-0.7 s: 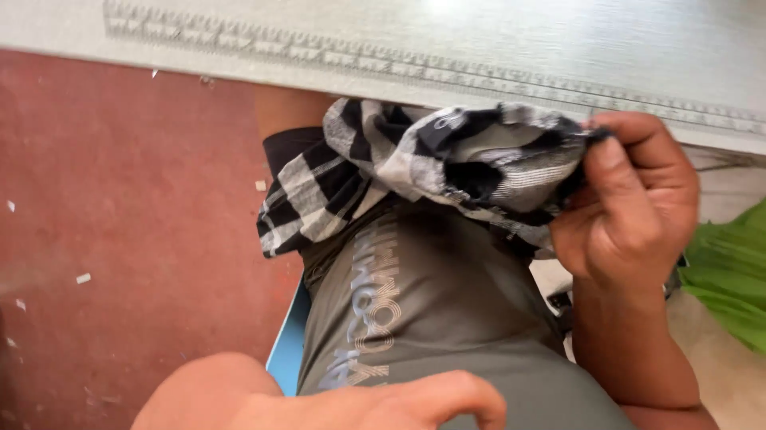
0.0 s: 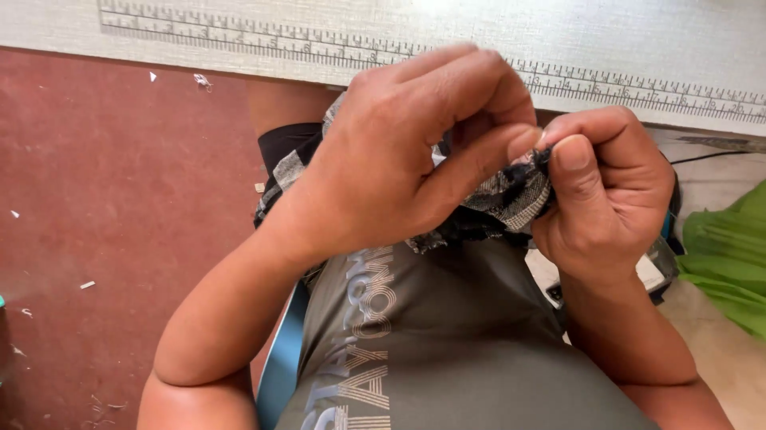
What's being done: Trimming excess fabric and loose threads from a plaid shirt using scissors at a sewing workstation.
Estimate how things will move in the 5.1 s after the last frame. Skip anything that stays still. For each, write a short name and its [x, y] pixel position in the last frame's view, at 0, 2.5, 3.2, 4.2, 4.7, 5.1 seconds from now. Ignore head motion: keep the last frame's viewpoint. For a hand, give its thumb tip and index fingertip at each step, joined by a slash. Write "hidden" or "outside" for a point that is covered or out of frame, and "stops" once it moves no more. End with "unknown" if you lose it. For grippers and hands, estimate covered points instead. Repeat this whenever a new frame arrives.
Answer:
black and white plaid shirt: [491, 197] [476, 185] [497, 181] [493, 177] [442, 199] [435, 207]
left hand: [532, 126]/[503, 139] [407, 104]/[390, 126] [443, 115]/[414, 142] [415, 101]/[397, 127] [393, 100]/[380, 123] [432, 114]/[384, 136]

